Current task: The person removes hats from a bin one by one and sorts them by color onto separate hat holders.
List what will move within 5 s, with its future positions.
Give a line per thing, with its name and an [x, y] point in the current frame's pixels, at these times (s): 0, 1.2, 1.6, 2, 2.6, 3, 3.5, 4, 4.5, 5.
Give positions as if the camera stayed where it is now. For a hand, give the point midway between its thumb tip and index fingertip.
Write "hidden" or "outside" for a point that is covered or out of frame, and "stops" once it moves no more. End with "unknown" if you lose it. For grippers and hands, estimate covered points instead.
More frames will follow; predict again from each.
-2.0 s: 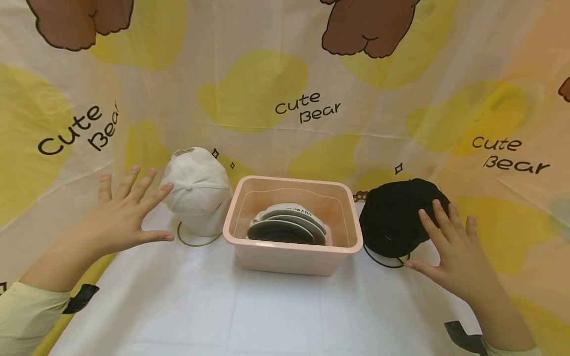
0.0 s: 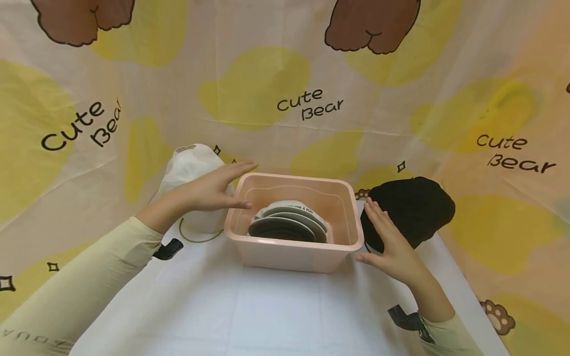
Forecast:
white COLORADO baseball cap: [290, 208] [290, 208] [290, 208] [293, 209] [287, 202] [288, 195] [286, 175] [278, 149] [258, 124] [230, 120]
left hand: [251, 185] [276, 203] [278, 206] [281, 206] [276, 187] [269, 173] [251, 152] [232, 139] [206, 120] [184, 125]

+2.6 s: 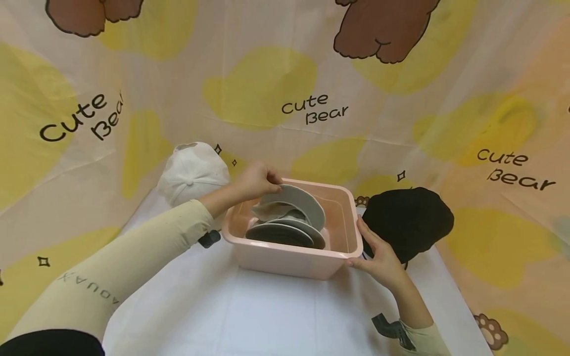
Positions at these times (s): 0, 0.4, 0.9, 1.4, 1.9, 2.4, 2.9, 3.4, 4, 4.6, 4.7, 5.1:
white COLORADO baseball cap: [289, 206] [291, 198] [290, 179] [285, 153] [265, 126] [236, 121] [214, 127] [200, 140] [194, 161] [195, 180] [196, 185] [196, 192]
left hand: [278, 190] [272, 176] [256, 154] [238, 140] [213, 119] [189, 123] [170, 135] [152, 157] [142, 193] [148, 219] [151, 223] [150, 231]

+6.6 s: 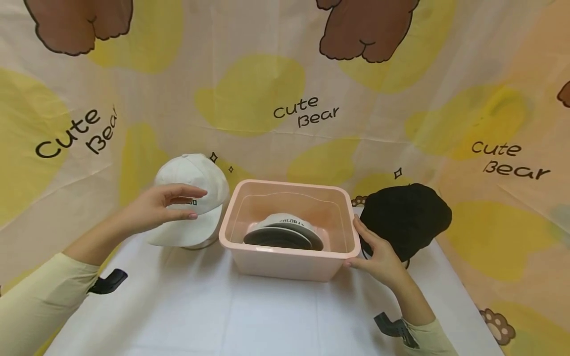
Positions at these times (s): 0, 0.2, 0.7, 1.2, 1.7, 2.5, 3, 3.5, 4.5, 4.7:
white COLORADO baseball cap: [286, 222] [286, 222] [286, 222] [286, 222] [286, 222] [290, 223] [287, 221] [284, 208] [269, 163] [259, 153]
left hand: [197, 206] [214, 201] [251, 194] [279, 202] [292, 214] [286, 220] [282, 210] [278, 186] [236, 143] [223, 133]

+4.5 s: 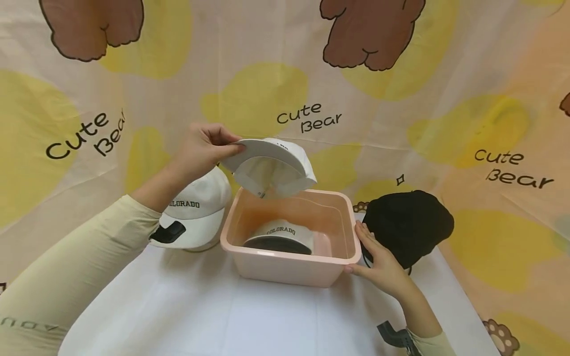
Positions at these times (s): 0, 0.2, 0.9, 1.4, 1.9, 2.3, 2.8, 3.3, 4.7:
white COLORADO baseball cap: [272, 167] [262, 157] [230, 123] [206, 130] [194, 148] [191, 164] [191, 176] [190, 192] [190, 197]
left hand: [240, 147] [227, 137] [190, 121] [166, 140] [154, 171] [155, 193] [154, 211] [153, 234] [154, 232]

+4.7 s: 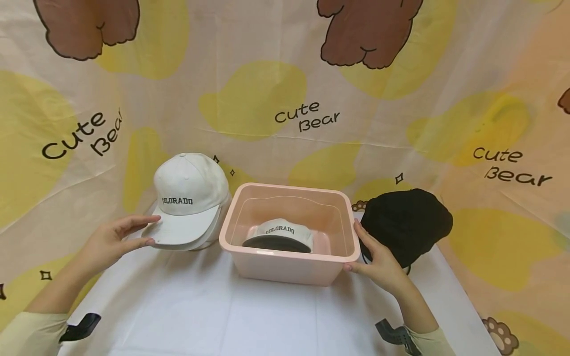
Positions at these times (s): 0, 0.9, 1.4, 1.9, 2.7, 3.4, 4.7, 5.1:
white COLORADO baseball cap: [280, 232] [280, 232] [280, 232] [280, 232] [280, 232] [285, 233] [279, 209] [280, 196]
left hand: [152, 232] [183, 206] [217, 208] [248, 213] [289, 229] [282, 236] [270, 181] [261, 165]

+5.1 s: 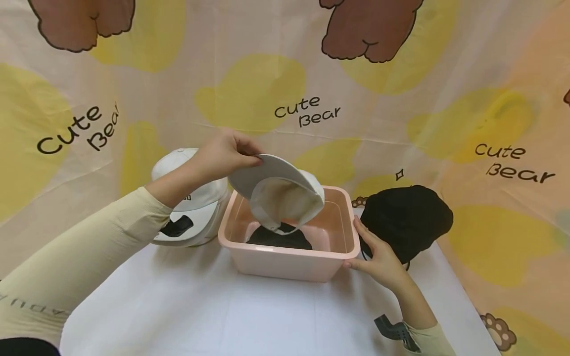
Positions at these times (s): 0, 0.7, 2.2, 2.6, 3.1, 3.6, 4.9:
white COLORADO baseball cap: [279, 193] [272, 152] [209, 125] [202, 141] [193, 151] [184, 164] [183, 192]
left hand: [260, 161] [226, 139] [171, 135] [168, 159] [152, 170] [142, 188] [147, 236]

